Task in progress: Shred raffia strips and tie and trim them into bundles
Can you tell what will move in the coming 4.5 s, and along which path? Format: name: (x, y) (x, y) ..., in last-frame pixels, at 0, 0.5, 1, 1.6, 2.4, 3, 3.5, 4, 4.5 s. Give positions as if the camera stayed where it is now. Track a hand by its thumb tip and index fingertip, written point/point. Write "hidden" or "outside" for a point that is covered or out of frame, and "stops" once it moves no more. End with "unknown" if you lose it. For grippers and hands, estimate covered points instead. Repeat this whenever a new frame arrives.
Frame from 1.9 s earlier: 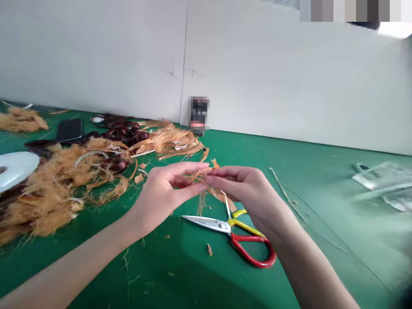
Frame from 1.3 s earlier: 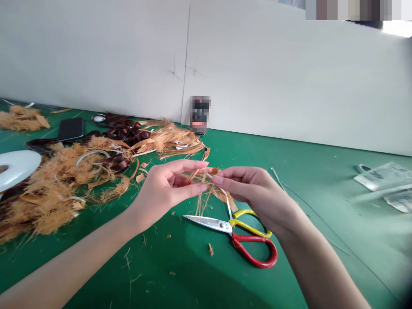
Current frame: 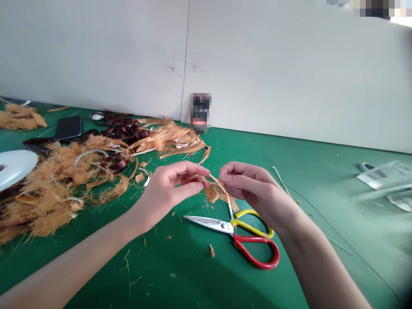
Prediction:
wide tan raffia strip: (206, 184) (203, 185) (193, 171) (177, 172) (175, 165) (187, 171) (170, 170) (168, 177) (171, 184)
small bundle of shredded raffia: (223, 197) (223, 197) (223, 197) (223, 197) (223, 197) (223, 197) (204, 180) (203, 179) (206, 181)
left hand: (205, 183)/(210, 175) (200, 185)/(202, 181) (195, 170)/(194, 165) (183, 163)/(182, 159) (167, 155)/(169, 151) (182, 161)/(185, 164) (171, 160)/(174, 162) (171, 154)/(174, 149) (172, 160)/(173, 155)
right hand: (221, 175)/(226, 185) (228, 172)/(235, 174) (232, 173)/(235, 175) (253, 178)/(241, 171) (237, 162)/(243, 157) (194, 182)/(192, 185) (215, 177)/(213, 187) (206, 173)/(213, 184) (244, 140)/(248, 163)

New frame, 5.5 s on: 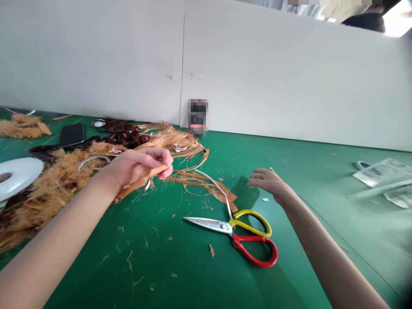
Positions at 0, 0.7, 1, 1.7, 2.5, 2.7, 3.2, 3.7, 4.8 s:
scissors with red and yellow handles: (230, 228) (230, 228) (230, 228) (230, 228) (232, 229) (232, 229) (217, 196) (216, 186) (216, 186)
wide tan raffia strip: (149, 175) (181, 174) (175, 171) (163, 148) (181, 168) (182, 170) (193, 165) (205, 159) (208, 160)
thin white tape strip: (218, 185) (216, 183) (230, 209) (197, 233) stops
left hand: (161, 164)/(163, 167) (183, 166)/(184, 171) (175, 161)/(175, 164) (167, 143)/(168, 144) (189, 165)/(191, 168) (189, 165)/(191, 167) (198, 162)/(201, 163) (210, 160)/(214, 153) (207, 164)/(197, 170)
right hand: (249, 181)/(252, 173) (220, 188)/(220, 188) (225, 185)/(221, 190) (209, 185)/(198, 176) (259, 229)/(241, 215) (258, 229)/(240, 216) (233, 182)/(217, 181) (207, 154)/(201, 161) (207, 151)/(211, 161)

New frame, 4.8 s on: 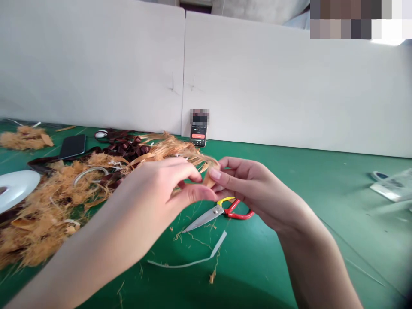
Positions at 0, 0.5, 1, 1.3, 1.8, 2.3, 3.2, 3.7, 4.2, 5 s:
wide tan raffia strip: (209, 179) (207, 180) (207, 178) (205, 185) (207, 184) (208, 193) (204, 195) (208, 191) (206, 189) (205, 189)
left hand: (208, 185)/(197, 189) (210, 189)/(195, 196) (207, 180)/(200, 188) (206, 181)/(202, 187) (204, 184)/(199, 195) (211, 191)/(204, 197) (208, 191)/(204, 195) (209, 190)/(205, 198) (208, 187)/(200, 191) (214, 184)/(206, 181)
right hand: (208, 170)/(213, 179) (207, 175)/(208, 177) (212, 170)/(212, 177) (208, 179)/(209, 181) (212, 174)/(214, 183) (254, 147)/(257, 126) (210, 191)/(210, 189) (220, 175)/(221, 182) (224, 164)/(221, 166) (217, 167)/(218, 170)

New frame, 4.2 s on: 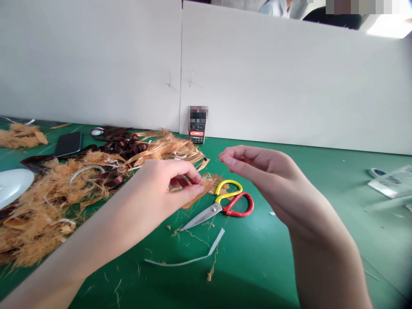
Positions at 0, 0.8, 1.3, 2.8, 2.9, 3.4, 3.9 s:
left hand: (205, 185)/(197, 189) (211, 181)/(204, 178) (212, 188)/(205, 168) (213, 179)/(207, 168) (214, 182)/(208, 169) (215, 182)/(207, 163) (215, 179)/(214, 162)
right hand: (222, 161)/(219, 163) (214, 164)/(216, 168) (220, 161)/(221, 166) (212, 170)/(213, 175) (214, 168)/(214, 173) (221, 165)/(223, 164) (212, 170)/(208, 179)

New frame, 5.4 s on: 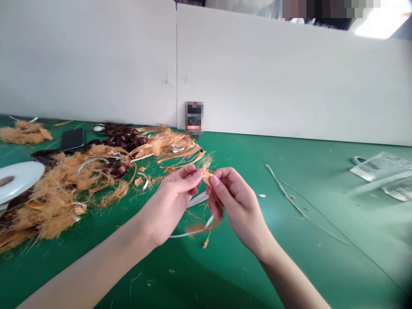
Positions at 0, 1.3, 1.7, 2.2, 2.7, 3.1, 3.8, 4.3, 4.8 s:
wide tan raffia strip: (211, 189) (231, 198) (243, 192) (235, 191) (227, 181) (238, 180) (224, 180) (222, 173) (209, 173)
left hand: (202, 170)/(198, 174) (207, 190)/(201, 192) (170, 163)/(160, 169) (215, 178)/(210, 164) (193, 172)/(193, 161) (173, 143)/(179, 144) (194, 169)/(199, 160) (175, 150)/(176, 155) (207, 171)/(204, 152)
right hand: (212, 175)/(214, 184) (207, 187)/(211, 191) (220, 176)/(225, 183) (212, 175)/(213, 171) (212, 173)/(219, 165) (223, 170)/(228, 165) (215, 177)/(222, 172) (220, 168)/(224, 162) (209, 173)/(219, 168)

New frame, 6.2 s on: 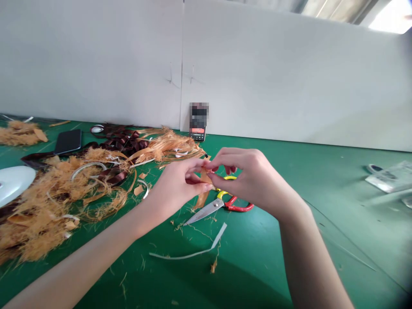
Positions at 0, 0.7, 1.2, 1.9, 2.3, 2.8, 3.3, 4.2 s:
wide tan raffia strip: (205, 184) (206, 183) (206, 184) (210, 190) (213, 190) (208, 195) (210, 180) (195, 166)
left hand: (211, 186)/(215, 169) (215, 186)/(214, 166) (216, 189)/(215, 166) (215, 181)/(207, 160) (210, 177)/(207, 164) (214, 175)/(209, 163) (209, 175)/(204, 166) (186, 164)/(187, 153)
right hand: (212, 173)/(208, 177) (220, 171)/(217, 175) (217, 175)/(219, 180) (213, 178)/(208, 165) (220, 175)/(214, 161) (213, 184)/(206, 166) (211, 176)/(209, 166) (211, 171)/(211, 159)

